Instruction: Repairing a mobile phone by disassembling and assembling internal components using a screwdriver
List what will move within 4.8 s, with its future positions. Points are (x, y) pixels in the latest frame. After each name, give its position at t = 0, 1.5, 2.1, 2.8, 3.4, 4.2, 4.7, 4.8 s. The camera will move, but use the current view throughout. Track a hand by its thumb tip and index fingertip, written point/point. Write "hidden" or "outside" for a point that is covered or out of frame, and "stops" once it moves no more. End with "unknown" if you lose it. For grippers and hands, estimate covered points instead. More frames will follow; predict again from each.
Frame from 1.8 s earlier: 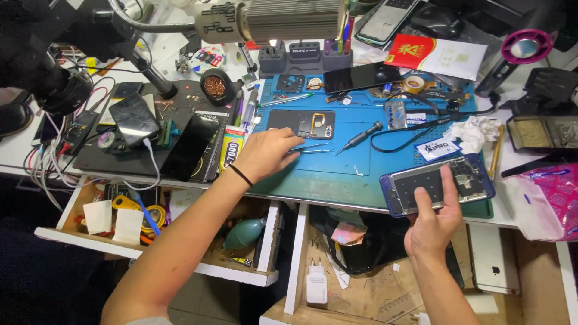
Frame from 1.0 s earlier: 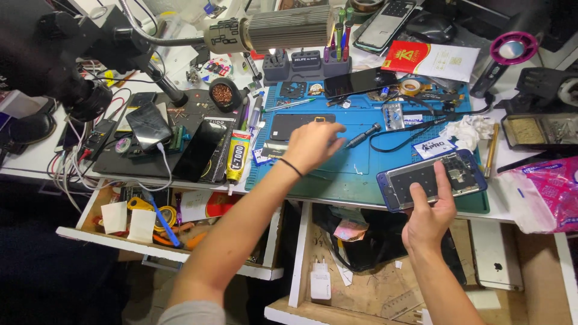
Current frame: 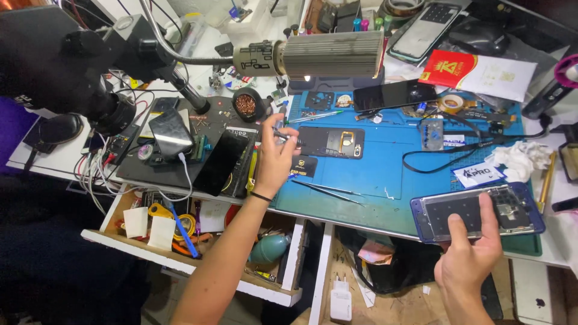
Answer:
blue opened smartphone: (477, 213) (467, 211) (440, 211) (439, 212) (441, 214) (436, 210) (440, 212) (441, 211)
silver precision screwdriver: (284, 137) (301, 143) (386, 189) (391, 221) (400, 225) (400, 221) (397, 220) (390, 215)
left hand: (292, 138)/(284, 117) (304, 141)/(293, 128) (388, 186)/(375, 165) (397, 229)/(385, 209) (409, 234)/(400, 218) (410, 229)/(394, 217) (408, 226)/(395, 213) (401, 223)/(387, 204)
right hand: (455, 215)/(486, 197) (445, 213)/(454, 197) (436, 220)/(422, 211) (442, 218)/(431, 223) (438, 219)/(427, 225) (440, 216)/(429, 221) (444, 220)/(419, 214) (451, 222)/(423, 206)

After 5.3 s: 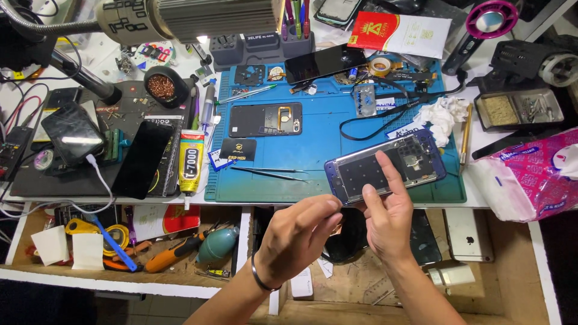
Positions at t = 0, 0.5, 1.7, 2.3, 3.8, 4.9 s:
blue opened smartphone: (385, 168) (386, 168) (396, 173) stops
silver precision screwdriver: (343, 204) (349, 204) (367, 197) hidden hidden (360, 195)
left hand: (337, 218)/(331, 206) (344, 215)/(337, 201) (365, 190)/(403, 177) (376, 189)/(384, 167) (363, 186)/(376, 174) (368, 203)/(382, 173)
right hand: (365, 187)/(379, 153) (366, 187)/(381, 154) (375, 192)/(396, 164) (377, 187)/(398, 158) (375, 187)/(399, 156) (382, 184)/(403, 160)

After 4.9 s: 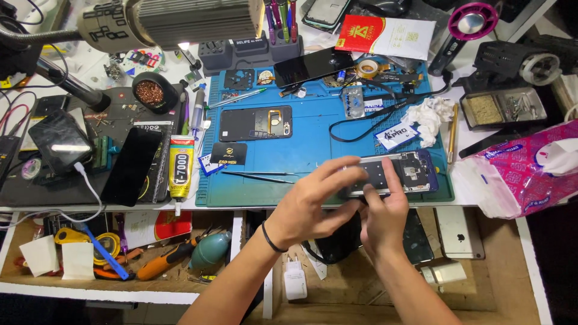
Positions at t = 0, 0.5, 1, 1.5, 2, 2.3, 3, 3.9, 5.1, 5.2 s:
blue opened smartphone: (387, 175) (388, 174) (386, 174) (386, 175) (387, 175) (388, 174) (397, 171) (385, 172) (401, 170) (415, 167)
silver precision screwdriver: (348, 196) hidden hidden hidden hidden hidden (270, 155) stops
dark metal tweezers: (256, 175) (256, 175) (256, 175) (256, 175) (256, 175) (256, 175) (274, 180) (210, 135) (205, 146) (205, 146)
left hand: (357, 203)/(369, 174) (343, 197)/(377, 189) (353, 194)/(372, 170) (349, 185)/(355, 166) (348, 189)/(355, 171) (344, 192)/(354, 170) (272, 189)/(273, 176) (213, 143)/(203, 134) (305, 171)/(310, 162) (308, 166)/(312, 160)
right hand: (371, 185)/(392, 160) (366, 190)/(392, 159) (367, 189)/(388, 159) (369, 186)/(391, 156) (369, 186)/(391, 157) (368, 187)/(391, 158) (375, 186)/(399, 155) (364, 186)/(385, 154) (383, 189)/(397, 165) (402, 184)/(418, 162)

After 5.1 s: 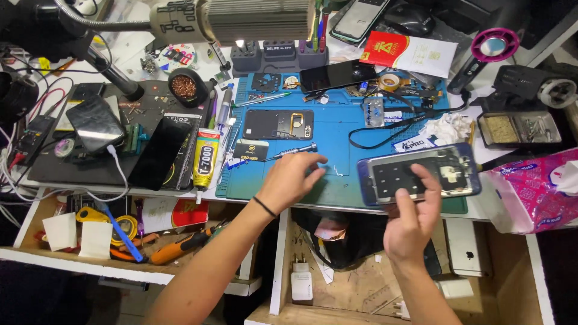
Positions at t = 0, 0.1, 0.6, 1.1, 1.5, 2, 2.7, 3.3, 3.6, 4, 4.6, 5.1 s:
blue opened smartphone: (418, 175) (431, 174) (430, 175) (420, 174) (343, 194) (338, 196) (327, 210) (321, 217) (317, 220) stops
left hand: (323, 171)/(329, 163) (326, 167)/(330, 162) (330, 167)/(330, 168) (346, 169)/(346, 151) (338, 226)/(325, 157) (329, 230)/(323, 164) (310, 196)/(318, 186) (304, 198)/(310, 176) (305, 190)/(313, 179) (305, 191)/(311, 182) (310, 194)/(309, 186) (333, 199)/(311, 185)
right hand: (399, 192)/(415, 170) (418, 190)/(435, 170) (414, 188)/(433, 167) (404, 187)/(425, 164) (334, 214)/(358, 168) (327, 217)/(342, 172) (331, 227)/(322, 222) (324, 239)/(311, 210) (323, 243)/(307, 214) (321, 242)/(306, 216) (320, 242)/(305, 215) (321, 241)/(298, 218)

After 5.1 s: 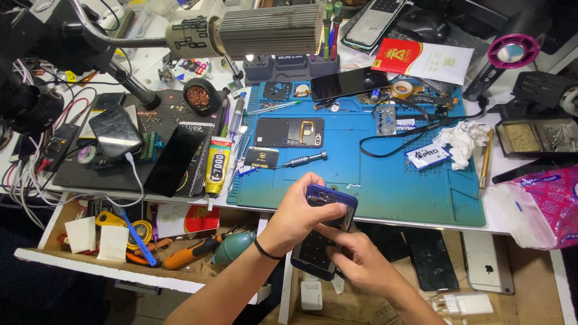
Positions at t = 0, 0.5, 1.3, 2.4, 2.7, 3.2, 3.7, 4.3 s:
left hand: (343, 208)/(322, 194) (344, 208)/(324, 193) (344, 209)/(326, 193) (333, 205)/(331, 183) (333, 205)/(331, 180) (335, 207)/(330, 178) (335, 204)/(330, 173) (312, 224)/(320, 198)
right hand: (332, 251)/(309, 227) (331, 248)/(309, 225) (331, 250)/(308, 225) (329, 250)/(310, 224) (329, 250)/(310, 223) (329, 252)/(308, 225) (327, 251)/(312, 221) (335, 247)/(325, 212)

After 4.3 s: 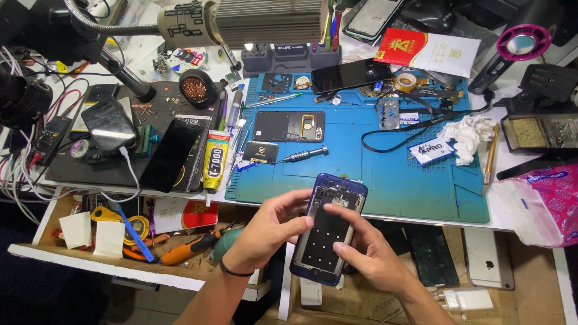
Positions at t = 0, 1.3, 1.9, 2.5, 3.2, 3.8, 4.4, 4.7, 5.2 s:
blue opened smartphone: (329, 229) (352, 208) (349, 211) (402, 191) (394, 195) (390, 196) (367, 207) stops
silver precision screwdriver: (303, 154) (303, 154) (303, 154) (308, 151) (250, 103) (259, 105) (310, 191) (313, 193) (315, 200)
left hand: (312, 221)/(321, 194) (342, 247)/(312, 191) (350, 256)/(314, 197) (294, 159)/(301, 154) (253, 105)/(234, 81) (260, 108)/(247, 90) (309, 194)/(295, 171) (313, 196)/(299, 174) (316, 210)/(297, 180)
right hand: (336, 245)/(326, 209) (347, 225)/(413, 184) (347, 226)/(406, 180) (404, 205)/(398, 180) (397, 208)/(387, 185) (392, 208)/(382, 187) (367, 211)/(357, 203) (359, 213)/(356, 208) (369, 207)/(361, 215)

